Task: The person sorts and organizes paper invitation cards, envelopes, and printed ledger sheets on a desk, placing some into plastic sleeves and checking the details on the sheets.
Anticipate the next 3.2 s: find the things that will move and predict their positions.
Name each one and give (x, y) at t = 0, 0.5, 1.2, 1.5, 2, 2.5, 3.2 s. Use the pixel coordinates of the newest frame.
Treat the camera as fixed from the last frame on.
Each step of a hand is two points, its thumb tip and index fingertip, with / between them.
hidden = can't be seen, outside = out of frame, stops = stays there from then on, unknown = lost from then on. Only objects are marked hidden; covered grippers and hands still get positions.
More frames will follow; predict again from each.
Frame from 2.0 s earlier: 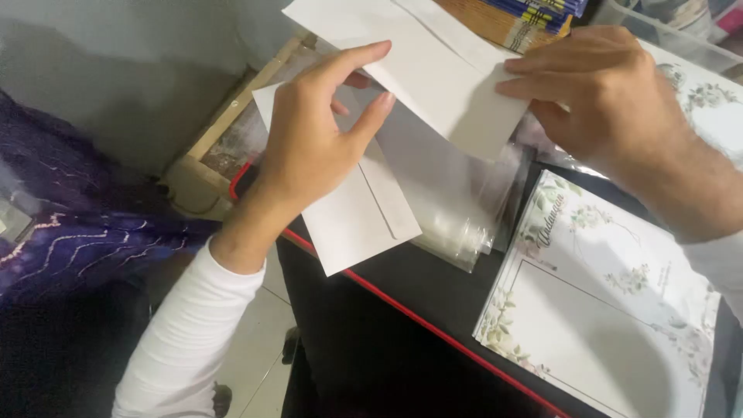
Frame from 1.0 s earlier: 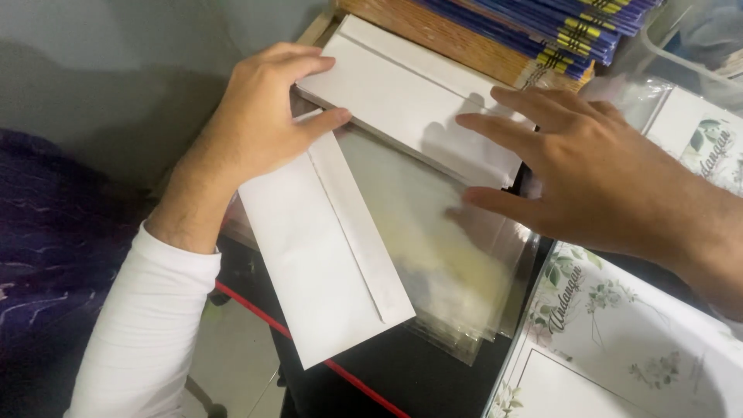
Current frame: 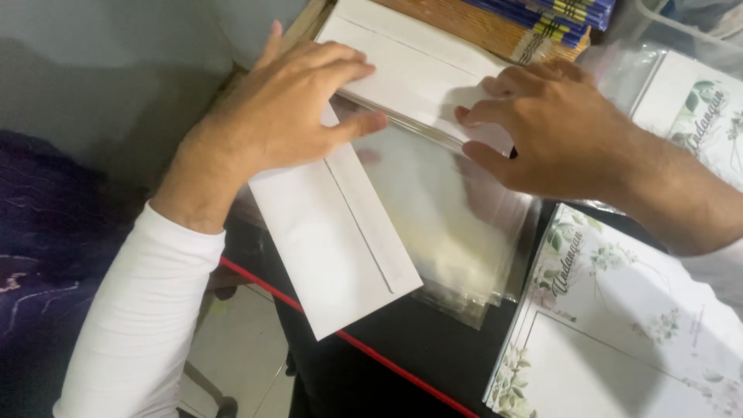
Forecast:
white envelope with blue-printed seal strip: (332, 221) (329, 199) (501, 291) (587, 356) (573, 354) (582, 369) (516, 325)
left hand: (388, 125)/(375, 66) (324, 230)/(252, 269) outside outside outside outside outside/(544, 385)
right hand: (465, 156)/(463, 120) (452, 136)/(457, 94) outside/(688, 374) outside/(721, 389) outside outside outside

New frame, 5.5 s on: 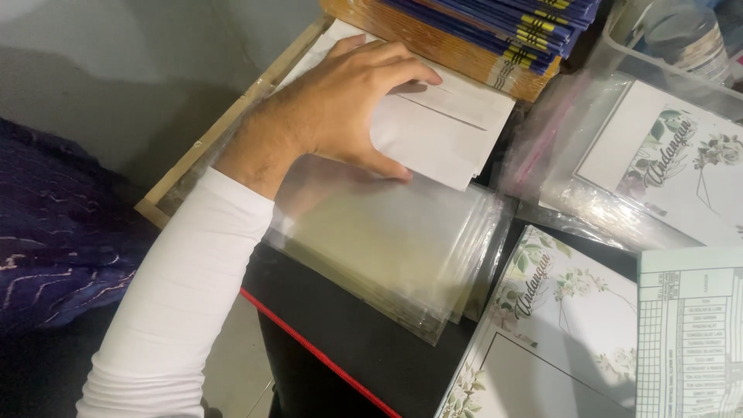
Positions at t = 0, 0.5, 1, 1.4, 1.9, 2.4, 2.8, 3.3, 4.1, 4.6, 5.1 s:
white envelope with blue-printed seal strip: (401, 116) (445, 81) (394, 101) (408, 99) (402, 103) stops
pale green ledger sheet: hidden hidden (659, 365) (628, 403) outside outside outside outside outside (649, 408) (586, 405)
left hand: (405, 182)/(436, 87) (425, 99)/(465, 51) (451, 148)/(494, 115) (414, 190)/(470, 114) (508, 253)/(552, 115) outside/(572, 403) outside/(559, 414) outside outside (460, 409)/outside (368, 348)/(347, 370)

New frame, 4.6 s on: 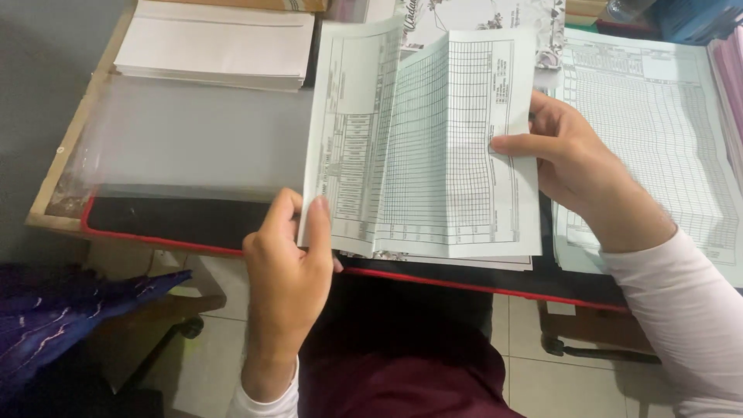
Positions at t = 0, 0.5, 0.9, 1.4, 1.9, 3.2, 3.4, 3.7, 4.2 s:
pale green ledger sheet: (423, 142) (408, 172) (406, 176) (413, 181) (410, 184) (409, 190) (410, 184) (405, 185) (398, 191)
left hand: (318, 200)/(307, 239) (256, 209)/(250, 233) (350, 221)/(336, 199) (491, 289)/(479, 241) (486, 286)/(475, 244) (425, 296)/(413, 236) (423, 290)/(413, 237) (420, 290)/(412, 238) (367, 287)/(357, 239)
right hand: (492, 144)/(477, 106) (524, 172)/(546, 109) (514, 188)/(526, 121) (543, 128)/(554, 95) (463, 205)/(454, 148) (465, 213)/(455, 140) (455, 214)/(449, 145) (400, 220)/(375, 171) (378, 214)/(323, 174)

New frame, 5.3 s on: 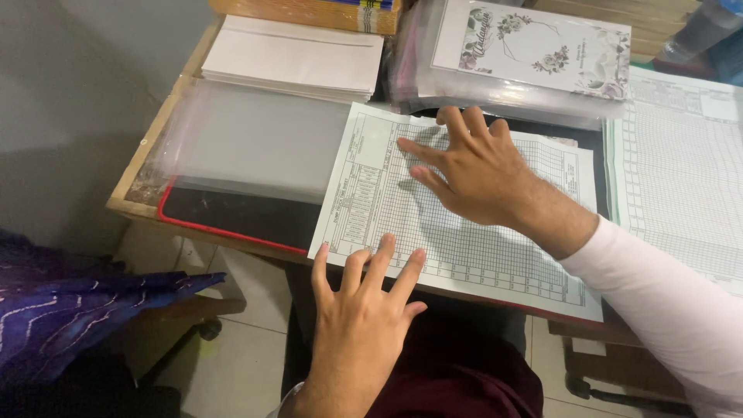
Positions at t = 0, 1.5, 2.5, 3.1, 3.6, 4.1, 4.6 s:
pale green ledger sheet: (462, 207) (471, 204) (471, 204) (480, 199) (527, 228) (663, 300) outside
left hand: (420, 306)/(420, 254) (461, 257)/(448, 203) (455, 304)/(436, 207) (398, 261)/(418, 240) (408, 278)/(434, 266) (535, 285)/(538, 288) (701, 163)/(685, 169)
right hand: (413, 173)/(400, 137) (519, 240)/(510, 179) (545, 244)/(543, 176) (568, 243)/(557, 170) (621, 261)/(633, 234) outside outside

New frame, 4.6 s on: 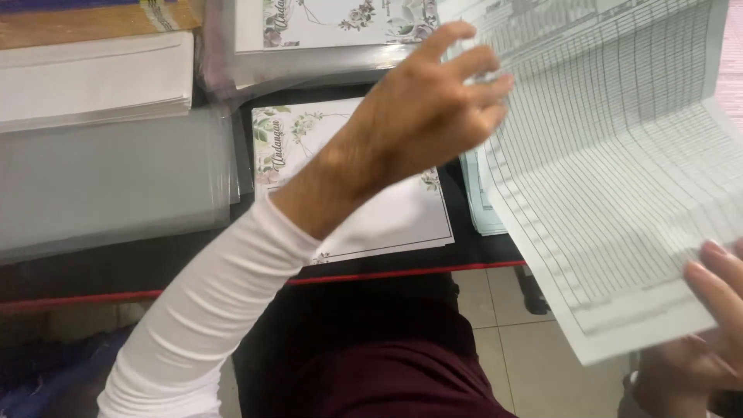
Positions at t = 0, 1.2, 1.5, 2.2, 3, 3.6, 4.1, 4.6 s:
pale green ledger sheet: (615, 168) (549, 108) (540, 113) (542, 116) (538, 118) (526, 118) stops
left hand: (494, 100)/(482, 109) (484, 124)/(463, 120) (498, 138)/(465, 118) (485, 158)/(472, 127) (504, 180)/(508, 145) (506, 198)/(500, 154) (503, 198)/(524, 165) (499, 209)/(518, 175)
right hand: (699, 345)/(694, 274) (579, 212)/(571, 167) (567, 220)/(553, 175) (579, 221)/(569, 166) (548, 199)/(542, 154) (516, 137)/(510, 109) (470, 77)/(484, 43) (455, 69)/(487, 18)

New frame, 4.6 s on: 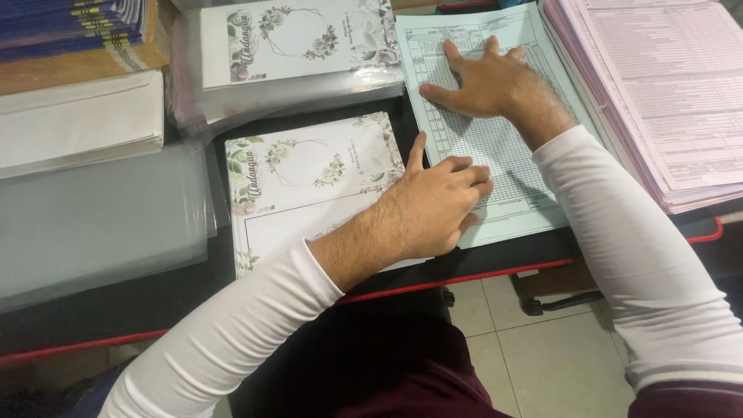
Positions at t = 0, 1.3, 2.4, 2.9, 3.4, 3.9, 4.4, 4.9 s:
floral invitation card in plastic sleeve: (298, 39) (298, 39) (297, 43) (302, 48) (305, 43) (311, 35) (339, 14) (348, 16)
left hand: (474, 221)/(490, 186) (298, 108)/(270, 22) (289, 72)/(297, 78) (274, 68)/(284, 89) (286, 59)/(293, 71) (254, 40)/(251, 29) (103, 25)/(68, 84) (153, 34)/(105, 49)
right hand: (418, 90)/(446, 38) (418, 21)/outside (388, 39)/(408, 28) (402, 37)/(414, 14) (407, 36)/(404, 15) (391, 47)/(392, 4) (438, 11)/(470, 24) (434, 20)/(469, 35)

